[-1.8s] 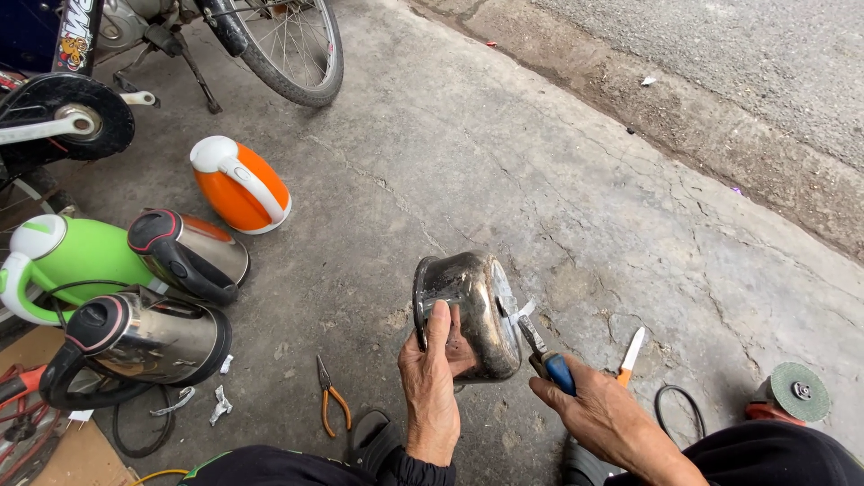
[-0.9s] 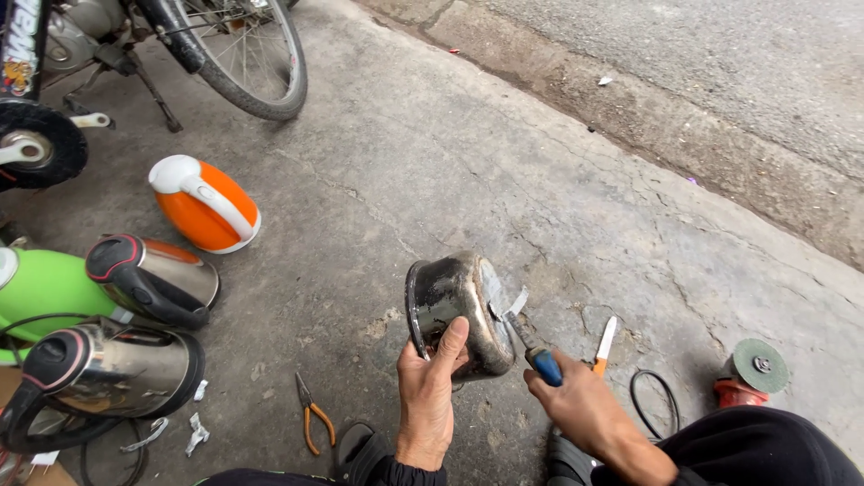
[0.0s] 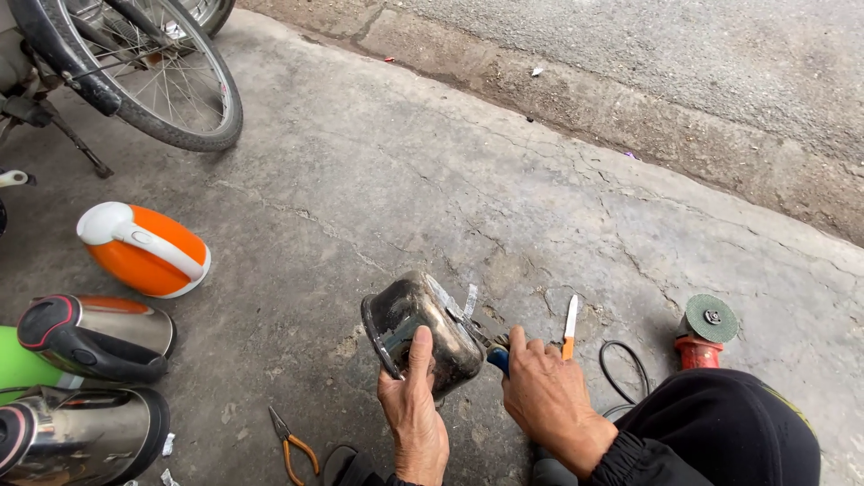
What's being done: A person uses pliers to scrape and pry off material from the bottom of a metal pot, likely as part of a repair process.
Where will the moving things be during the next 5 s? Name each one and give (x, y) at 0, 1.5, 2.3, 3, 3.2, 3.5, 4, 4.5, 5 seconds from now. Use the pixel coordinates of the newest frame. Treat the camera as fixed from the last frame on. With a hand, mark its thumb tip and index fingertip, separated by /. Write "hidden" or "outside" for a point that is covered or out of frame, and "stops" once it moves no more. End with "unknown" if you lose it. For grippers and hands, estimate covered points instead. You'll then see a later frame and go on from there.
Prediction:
worn metal pot: (423, 335) (431, 345) (424, 330) (434, 320) (433, 323) (428, 328) (420, 335) (444, 332) (466, 317)
blue-handled pliers: (497, 355) (505, 360) (527, 375) (533, 335) (540, 330) (531, 329) (518, 339) (549, 368) (567, 373)
left hand: (423, 337)/(413, 327) (377, 344)/(404, 319) (336, 343)/(375, 314) (375, 337)/(411, 307) (375, 333)/(408, 307) (370, 334)/(397, 307) (360, 341)/(391, 309) (372, 336)/(419, 320) (392, 324)/(437, 305)
right hand: (513, 374)/(518, 356) (520, 387)/(542, 383) (530, 424)/(543, 419) (531, 346)/(549, 342) (542, 354)/(554, 325) (538, 345)/(550, 324) (531, 348)/(548, 342) (555, 409)/(570, 406) (568, 406)/(586, 412)

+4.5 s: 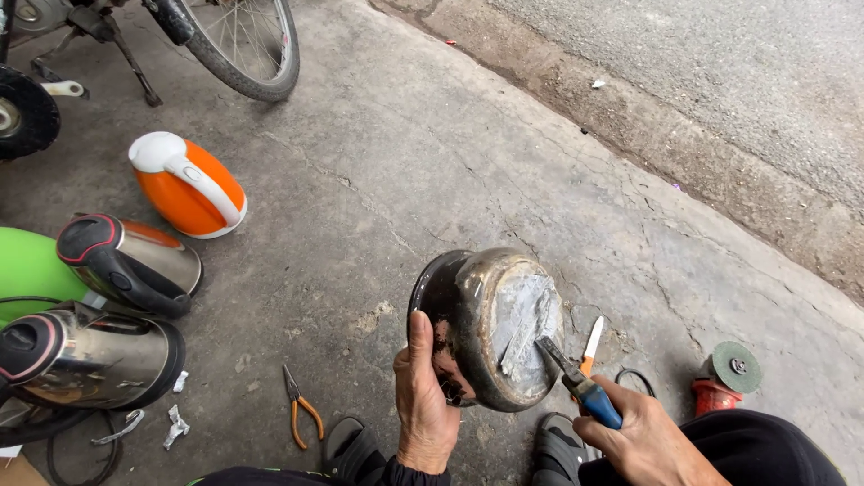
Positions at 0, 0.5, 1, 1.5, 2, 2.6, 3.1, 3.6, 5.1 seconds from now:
worn metal pot: (487, 328) (512, 317) (496, 315) (482, 329) (476, 336) (470, 337) (484, 340) (510, 317) (476, 325)
blue-handled pliers: (578, 383) (596, 392) (569, 362) (567, 361) (562, 357) (558, 377) (578, 415) (592, 382) (556, 341)
left hand: (417, 318)/(461, 311) (441, 310)/(480, 300) (451, 320)/(470, 299) (453, 321)/(469, 307) (441, 325)/(463, 309) (415, 330)/(451, 326) (413, 328)/(416, 382) (477, 344)/(495, 321) (447, 323)/(463, 302)
right hand: (578, 425)/(594, 425) (592, 425)/(609, 433) (562, 382)/(583, 378) (564, 386)/(580, 352) (555, 373)/(580, 360) (555, 413)/(577, 415) (581, 457)/(595, 450) (583, 427)/(602, 436) (551, 355)/(583, 349)

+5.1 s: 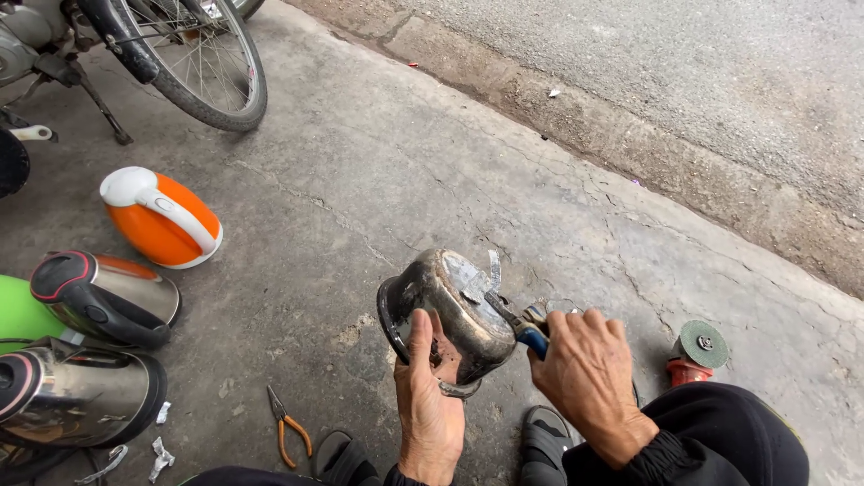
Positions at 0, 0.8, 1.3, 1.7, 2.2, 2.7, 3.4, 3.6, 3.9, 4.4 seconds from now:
worn metal pot: (447, 319) (460, 334) (476, 316) (467, 309) (473, 318) (466, 325) (460, 314) (458, 339) (457, 333) (482, 325)
blue-handled pliers: (529, 331) (548, 361) (556, 357) (545, 346) (545, 349) (543, 343) (541, 327) (537, 352) (548, 369) (561, 375)
left hand: (418, 318)/(435, 299) (378, 314)/(423, 311) (411, 292)/(436, 276) (410, 294)/(434, 279) (429, 303)/(443, 296) (419, 301)/(443, 298) (406, 307)/(433, 286) (401, 310)/(430, 297) (383, 317)/(421, 306) (405, 303)/(445, 286)
right hand: (525, 344)/(554, 336) (563, 382)/(566, 374) (555, 392)/(576, 387) (543, 373)/(551, 380) (538, 369)/(554, 357) (548, 368)/(554, 345) (543, 343)/(566, 342) (553, 369)/(569, 367) (551, 402)/(568, 399) (566, 414)/(584, 410)

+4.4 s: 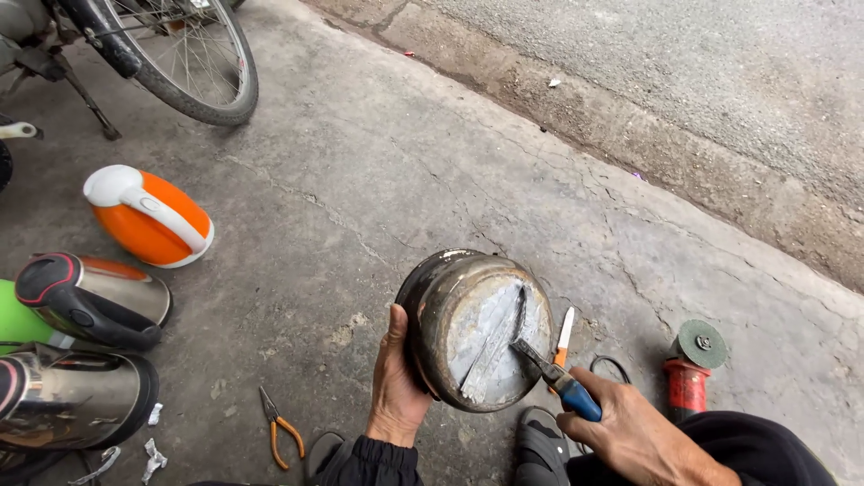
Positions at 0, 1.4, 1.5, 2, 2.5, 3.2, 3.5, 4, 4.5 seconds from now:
worn metal pot: (475, 331) (415, 342) (421, 341) (421, 343) (430, 354) (437, 367) (435, 371) (434, 370) (420, 348)
blue-handled pliers: (558, 381) (482, 428) (484, 430) (484, 433) (486, 441) (487, 445) (487, 446) (490, 443) (471, 434)
left hand: (395, 310)/(438, 289) (409, 358)/(376, 366) (413, 357)/(392, 376) (429, 363)/(417, 365) (432, 348)/(419, 382) (433, 345)/(422, 387) (431, 348)/(421, 385) (430, 350)/(422, 392) (391, 374)/(396, 391)
right hand: (562, 421)/(580, 418) (477, 451)/(447, 459) (484, 452)/(450, 462) (488, 470)/(451, 477) (491, 463)/(454, 477) (482, 452)/(446, 481) (483, 451)/(447, 480) (485, 447)/(448, 478) (457, 484)/(437, 473)

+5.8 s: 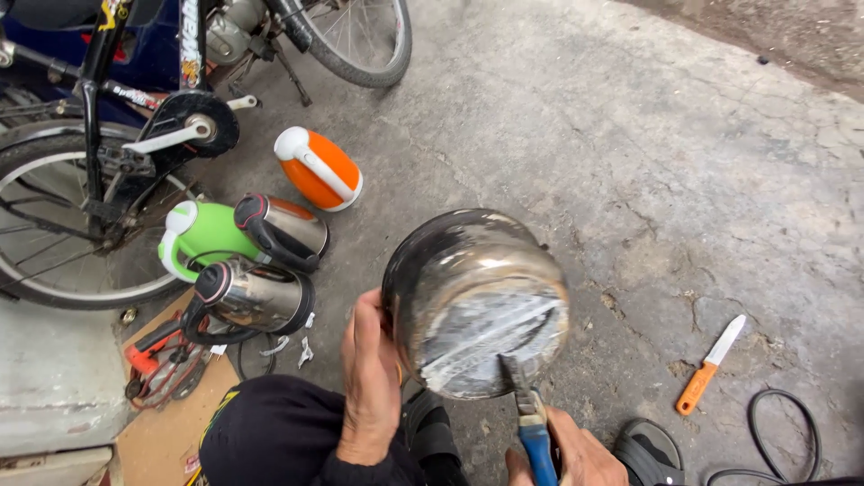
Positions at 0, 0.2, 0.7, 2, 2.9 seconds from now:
blue-handled pliers: (532, 423) (522, 411) (513, 398) (529, 414) (545, 395)
left hand: (360, 307)/(401, 288) (392, 265)/(418, 267) (421, 265)/(422, 249) (389, 299)/(394, 240) (421, 274)/(453, 280)
right hand: (514, 447)/(518, 417) (507, 435)/(525, 405) (496, 444)/(548, 385) (532, 417)/(561, 388) (526, 429)/(539, 417)

